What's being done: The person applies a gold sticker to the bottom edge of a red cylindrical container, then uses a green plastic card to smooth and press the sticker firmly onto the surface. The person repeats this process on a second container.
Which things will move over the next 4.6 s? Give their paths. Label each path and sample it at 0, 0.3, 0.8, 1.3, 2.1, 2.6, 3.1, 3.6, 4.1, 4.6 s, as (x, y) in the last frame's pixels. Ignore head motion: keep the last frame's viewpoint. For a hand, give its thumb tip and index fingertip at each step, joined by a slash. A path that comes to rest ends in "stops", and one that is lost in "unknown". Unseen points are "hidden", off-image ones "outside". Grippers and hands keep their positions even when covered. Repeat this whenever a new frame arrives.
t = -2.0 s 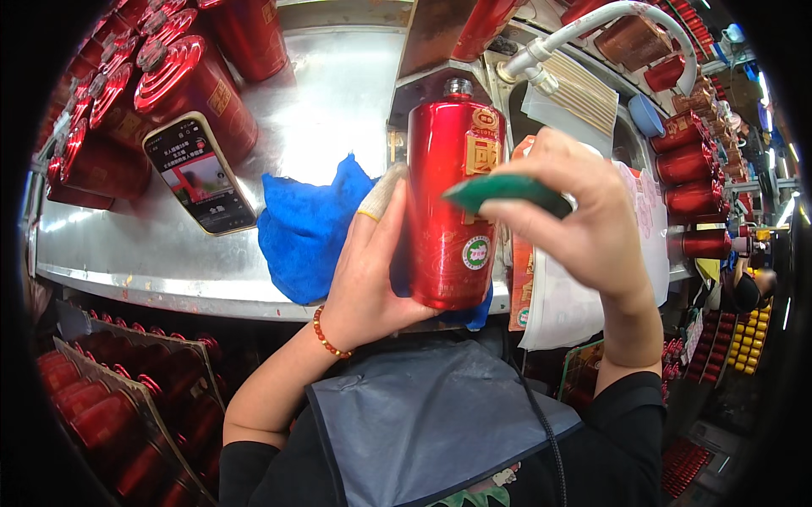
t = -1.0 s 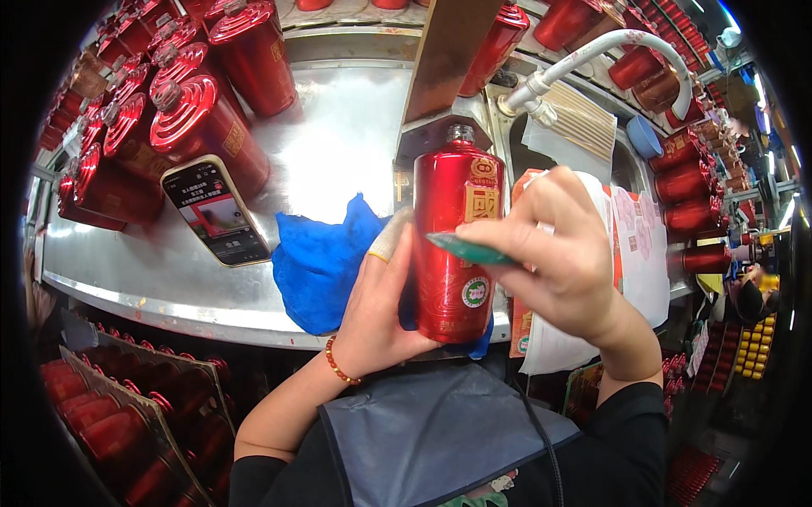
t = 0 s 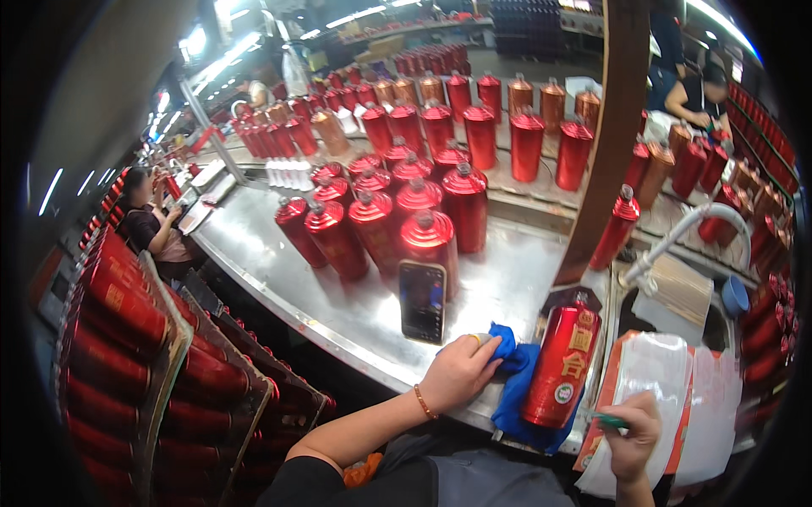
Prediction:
green plastic card: (610, 420) (650, 405) (657, 414) (624, 418) (581, 361) (577, 362) (611, 331) (579, 360) (610, 311) (575, 387)
crumpled blue cloth: (505, 347) (565, 351) (567, 367) (527, 404) (472, 352) stops
left hand: (497, 363)/(500, 336) (581, 397)/(606, 367) (572, 419)/(576, 401) (536, 410)/(545, 404) (548, 334)/(557, 314) (545, 338)/(550, 313) (549, 339)/(551, 313) (544, 342)/(547, 313) (546, 337)/(553, 312) (542, 334)/(553, 311)
right hand: (598, 426)/(605, 417) (644, 409)/(653, 402) (656, 415)/(664, 395) (624, 419)/(630, 415) (594, 374)/(590, 354) (594, 374)/(586, 350) (607, 341)/(611, 326) (580, 370)/(578, 348) (603, 322)/(603, 310) (582, 398)/(583, 374)

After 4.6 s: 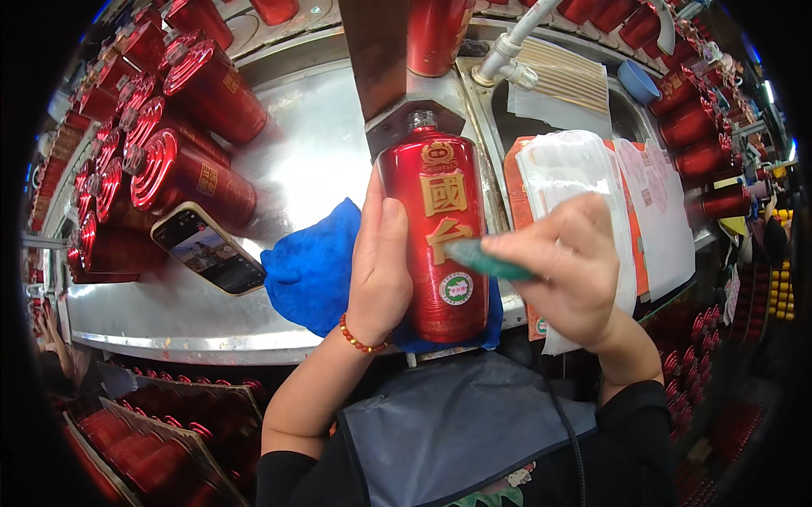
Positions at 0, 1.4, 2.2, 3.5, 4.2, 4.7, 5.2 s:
red bottle with gold lettering: (435, 231) (437, 233) (425, 238) (463, 237) (470, 236) (457, 246) (459, 229)
green plastic card: (486, 260) (481, 176) (445, 336) (659, 194) (653, 155) (652, 159) (628, 142)
clear decal with gold emblem: hidden hidden hidden (641, 163) (623, 144) (617, 133) (595, 169)
left hand: (394, 197)/(398, 152) (391, 202)/(402, 157) (396, 192)/(399, 157) (431, 319)/(375, 254) (439, 318)/(390, 250) (435, 313)/(375, 234) (436, 318)/(378, 240)
right hand: (504, 267)/(490, 241) (477, 192)/(470, 169) (490, 339)/(450, 331) (643, 164)/(642, 158) (631, 133)/(628, 131) (622, 118)/(613, 111) (617, 127)/(616, 123)

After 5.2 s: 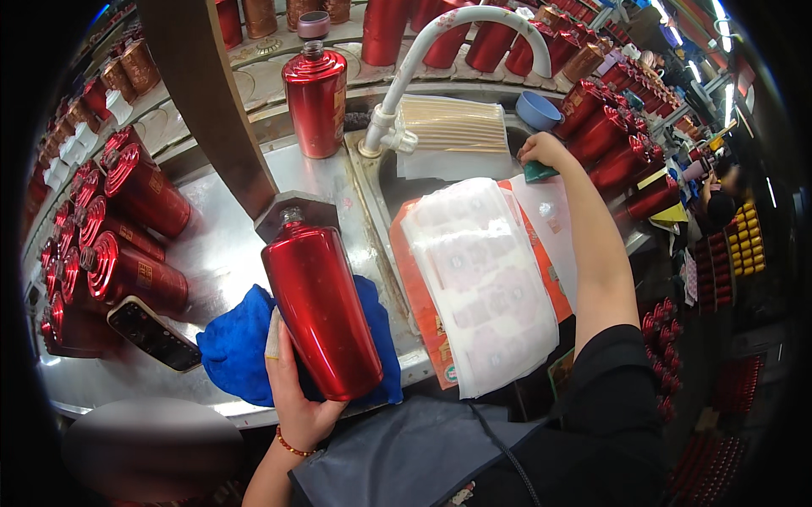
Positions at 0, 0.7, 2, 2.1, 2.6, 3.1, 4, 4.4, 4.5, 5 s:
green plastic card: (538, 171) (493, 364) (412, 370) (414, 369) (407, 369) (412, 380) (416, 372) stops
clear decal with gold emblem: (467, 220) (375, 340) (337, 292) (337, 293) (330, 297) stops
left hand: (353, 380)/(282, 319) (358, 374)/(285, 306) (328, 334)/(292, 286) (325, 333)/(293, 286) (317, 299)/(303, 260) (323, 283)/(305, 249) (314, 318)/(300, 274) stops
right hand: (524, 159)/(523, 155) (444, 314)/(417, 312) (351, 336)/(353, 261) (352, 337)/(353, 261) (345, 334)/(345, 264) (350, 354)/(354, 268) (357, 335)/(355, 270) (357, 337)/(354, 274) (359, 336)/(355, 274) (358, 343)/(354, 277)

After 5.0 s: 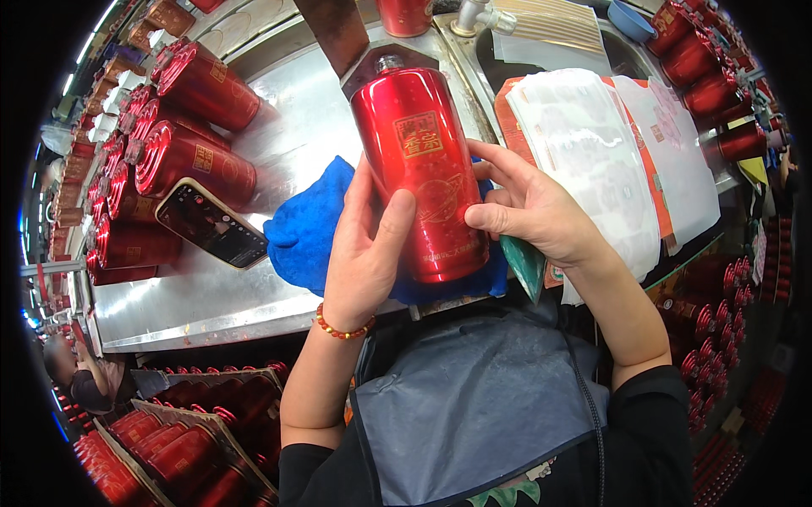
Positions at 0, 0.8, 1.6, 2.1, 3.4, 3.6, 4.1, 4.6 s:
green plastic card: (524, 264) (525, 266) (534, 219) (505, 220) (507, 175) (515, 184) (521, 131) (508, 229)
clear decal with gold emblem: (429, 166) (428, 167) (422, 171) (428, 179) (416, 176) (413, 175) (427, 167) (439, 157)
left hand: (407, 190)/(391, 143) (412, 199)/(388, 146) (418, 231)/(375, 165) (434, 243)/(376, 170) (427, 241)/(375, 174) (422, 240)/(373, 175) (463, 287)/(377, 168) (464, 261)/(381, 163)
right hand: (465, 214)/(456, 149) (463, 218)/(456, 147) (476, 161)/(463, 121) (439, 164)/(432, 122) (505, 170)/(495, 151) (503, 192)/(495, 167) (521, 148)/(510, 115) (533, 254)/(508, 240)

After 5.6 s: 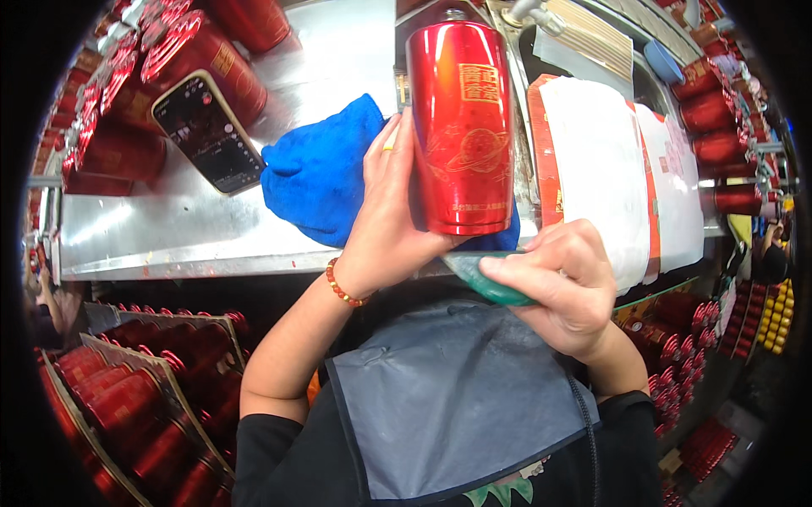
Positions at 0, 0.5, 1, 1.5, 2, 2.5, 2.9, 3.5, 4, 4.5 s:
green plastic card: (490, 279) (479, 268) (456, 254) (488, 98) (516, 88) (534, 73) (490, 177) (570, 101) (521, 146) (512, 124)
clear decal with gold emblem: (480, 118) (500, 118) (504, 120) (504, 132) (496, 136) (470, 144) (448, 141) (446, 131) (490, 124) (478, 128)
left hand: (472, 228)/(415, 107) (479, 219)/(420, 106) (475, 220)/(416, 114) (483, 229)/(420, 117) (471, 230)/(411, 119) (460, 234)/(424, 127) (453, 234)/(428, 132) (449, 227)/(437, 132) (460, 218)/(418, 119) (459, 225)/(410, 125)
right hand: (513, 273)/(506, 240) (522, 253)/(487, 215) (501, 235)/(459, 209) (540, 135)/(504, 108) (533, 90)/(506, 61) (543, 83)/(530, 51) (515, 139)/(501, 113) (553, 118)/(555, 101) (531, 169)/(519, 147) (525, 132)/(527, 119)

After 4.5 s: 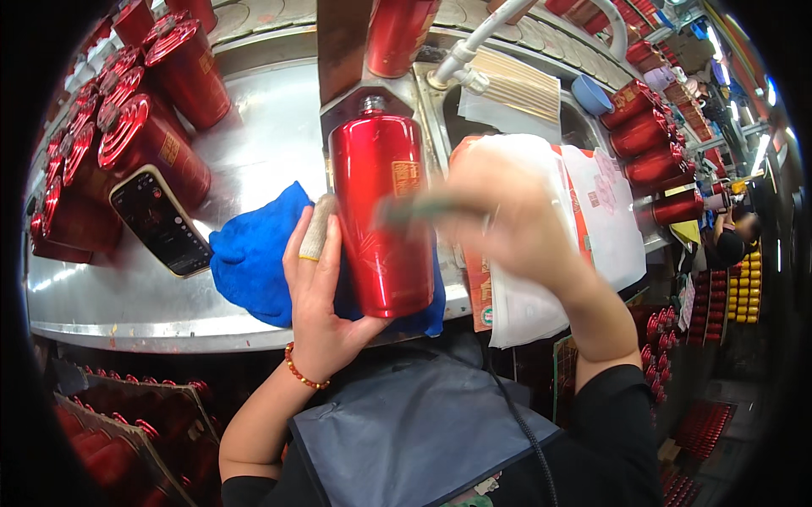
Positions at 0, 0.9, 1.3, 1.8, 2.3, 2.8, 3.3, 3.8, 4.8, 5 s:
green plastic card: (425, 210) (572, 159) (568, 145) (558, 141) (561, 131) (605, 264) (642, 321) (606, 101) (537, 241) (471, 406)
clear decal with gold emblem: (400, 207) (353, 219) hidden hidden hidden hidden hidden hidden hidden hidden
thin gold sticker strip: hidden hidden hidden (522, 113) (522, 105) (537, 178) (578, 252) hidden hidden hidden
white backing paper strip: hidden hidden hidden hidden (518, 109) (501, 169) (534, 233) (280, 70) (599, 133) (599, 133)
left hand: (392, 296)/(337, 213) (392, 305)/(342, 216) (382, 305)/(326, 218) (385, 308)/(326, 220) (387, 307)/(329, 217) (513, 349)/(487, 153) (550, 272)/(543, 263) (68, 247)/(71, 194) (316, 368)/(303, 358) (427, 373)/(435, 367)
right hand: (438, 215)/(438, 205) (561, 122)/(556, 141) (555, 128)/(559, 123) (546, 126)/(553, 125) (552, 107)/(556, 109) (571, 198)/(573, 181) (609, 255)/(609, 251) (593, 56)/(585, 63) (542, 159)/(536, 139) (425, 374)/(412, 338)

